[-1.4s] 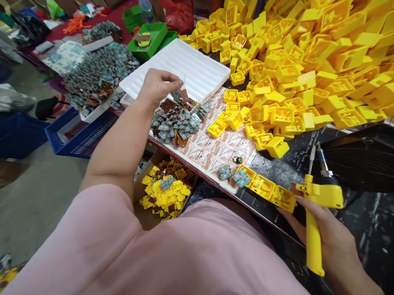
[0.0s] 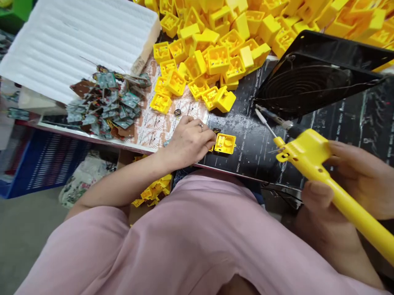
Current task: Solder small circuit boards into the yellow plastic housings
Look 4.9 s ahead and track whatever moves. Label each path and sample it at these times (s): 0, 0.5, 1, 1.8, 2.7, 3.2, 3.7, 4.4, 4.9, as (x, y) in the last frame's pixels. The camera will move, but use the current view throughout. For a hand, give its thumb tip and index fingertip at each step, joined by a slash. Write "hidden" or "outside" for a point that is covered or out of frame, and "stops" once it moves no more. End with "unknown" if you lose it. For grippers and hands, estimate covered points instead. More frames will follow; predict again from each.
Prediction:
yellow soldering gun: (309, 153) (267, 165) (280, 163) (283, 160) (286, 169) (287, 151) (286, 155) (266, 174) hidden
left hand: (213, 138)/(210, 140) (217, 134)/(213, 135) (219, 134)/(213, 136) (213, 141)/(212, 145) (216, 142)/(212, 146) (217, 142)/(221, 127) (218, 155)/(220, 131) (217, 142)/(214, 145) (219, 143)/(213, 146)
right hand: (311, 176)/(344, 141) (265, 176)/(278, 171) (277, 173)/(286, 176) (281, 168)/(314, 155) (292, 188)/(296, 180) (284, 160)/(323, 148) (286, 161)/(310, 152) (266, 185)/(278, 185) unknown

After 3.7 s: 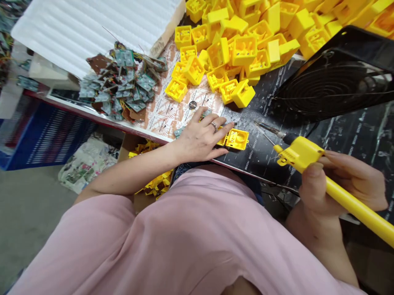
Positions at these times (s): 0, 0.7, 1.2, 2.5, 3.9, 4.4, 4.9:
yellow soldering gun: (303, 156) (281, 173) hidden (340, 167) hidden (268, 129) (270, 132)
yellow plastic housing: hidden hidden hidden hidden (213, 139) (206, 131) (197, 122)
yellow plastic housing: hidden hidden hidden hidden (229, 132) (241, 144) (241, 144)
yellow plastic housing: hidden hidden hidden hidden (248, 135) (246, 144) (252, 151)
left hand: (227, 151)/(232, 125) (229, 136)/(224, 139) (231, 138)/(224, 140) (226, 134)/(231, 114) (222, 143)/(232, 119) (212, 134)/(223, 113) (212, 128)/(208, 110)
right hand: (302, 163)/(331, 154) (278, 184)/(295, 184) unknown

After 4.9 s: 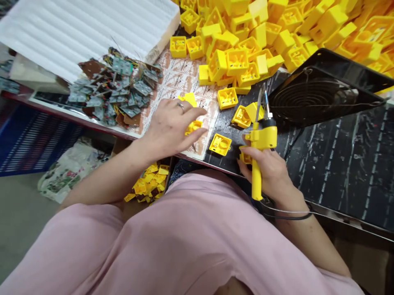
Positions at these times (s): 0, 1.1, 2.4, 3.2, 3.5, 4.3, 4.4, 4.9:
yellow soldering gun: (262, 138) (264, 137) (318, 165) (252, 164) (258, 161) (271, 154) (270, 154) (276, 155)
yellow plastic housing: (193, 128) (219, 142) stops
left hand: (208, 135)/(204, 117) (127, 55)/(128, 54) (206, 138)/(205, 141) (210, 140)/(205, 142) (209, 140)/(204, 142) (173, 139)/(175, 140) (184, 148)/(185, 148) (204, 134)/(207, 135)
right hand: (241, 160)/(241, 150) (237, 156)/(244, 140) (294, 185)/(305, 159) (251, 175)/(263, 178) unknown

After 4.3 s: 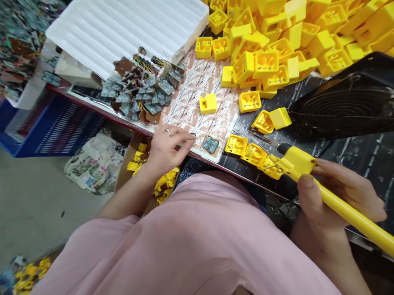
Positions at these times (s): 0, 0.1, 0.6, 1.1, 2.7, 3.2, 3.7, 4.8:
yellow soldering gun: (297, 164) (295, 164) (302, 166) (281, 170) (304, 154) (308, 146) (319, 142) (342, 188)
yellow plastic housing: (236, 146) (236, 146) (236, 146) (236, 146) (229, 144) (227, 141) stops
yellow plastic housing: (272, 166) (272, 166) (272, 166) hidden (274, 167) (265, 159) (267, 159) (273, 159)
small green circuit board: (211, 145) (211, 145) (213, 138) (220, 139) hidden (207, 141) stops
small green circuit board: hidden hidden hidden hidden hidden (153, 13) (265, 140) hidden
left hand: (191, 138)/(192, 139) (200, 148)/(200, 148) (221, 135)/(224, 137) (225, 136)/(225, 139) (232, 152)/(244, 135) (159, 3)/(155, 23) (254, 130)/(250, 140) (234, 141)/(231, 143)
right hand: (296, 172)/(322, 163) (294, 173)/(322, 162) (304, 175)/(329, 164) (277, 182)/(295, 175) (258, 172)/(263, 162) (263, 158)/(271, 148) (260, 156)/(269, 151) (374, 207)/(370, 177)

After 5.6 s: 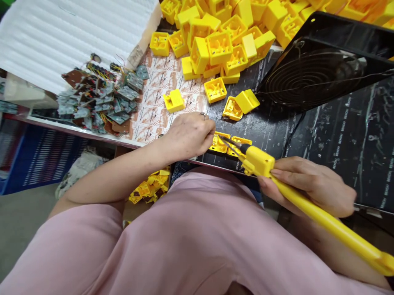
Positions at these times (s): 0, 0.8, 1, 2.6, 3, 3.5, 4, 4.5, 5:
yellow soldering gun: (259, 162) (269, 161) (266, 169) (274, 137) (264, 137) (266, 133) (288, 139) (304, 131) (288, 157)
small green circuit board: hidden hidden hidden hidden hidden (110, 24) (227, 143) (233, 148) hidden
left hand: (208, 132)/(206, 134) (212, 129)/(210, 133) (211, 137)/(208, 142) (157, 71)/(165, 73) (143, 76)/(148, 67) (113, 7)/(103, 6) (239, 130)/(237, 136) (246, 125)/(246, 127) (221, 136)/(220, 136)
right hand: (262, 175)/(270, 181) (269, 170)/(289, 151) (267, 179)/(278, 169) (253, 153)/(246, 148) (241, 155)/(237, 149) (233, 155)/(237, 143) (235, 155)/(235, 154) (237, 157)/(260, 150) unknown

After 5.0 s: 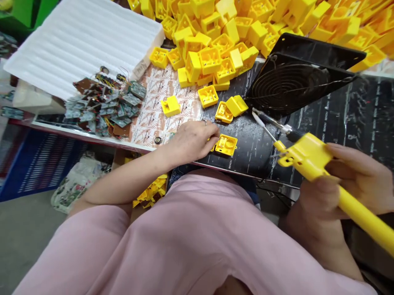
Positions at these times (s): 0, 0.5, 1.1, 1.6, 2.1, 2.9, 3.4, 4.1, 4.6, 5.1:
yellow soldering gun: (269, 152) (265, 168) (273, 166) (274, 167) (263, 173) (265, 171) (279, 165) (313, 150) (272, 98) (260, 110)
yellow plastic housing: (171, 106) (171, 106) (171, 106) (171, 106) (171, 106) (171, 106) (171, 106) (171, 106) (171, 106) (189, 132)
yellow plastic housing: (237, 106) (237, 106) (237, 106) (237, 106) (237, 106) (237, 106) (237, 106) (237, 106) (237, 106) (230, 131)
left hand: (214, 137)/(214, 138) (216, 136)/(213, 137) (217, 137)/(214, 137) (219, 136)/(215, 139) (218, 142)/(214, 145) (218, 141)/(214, 146) (218, 141)/(213, 145) (213, 146)/(216, 127) (138, 159)/(150, 143) (197, 123)/(192, 128)

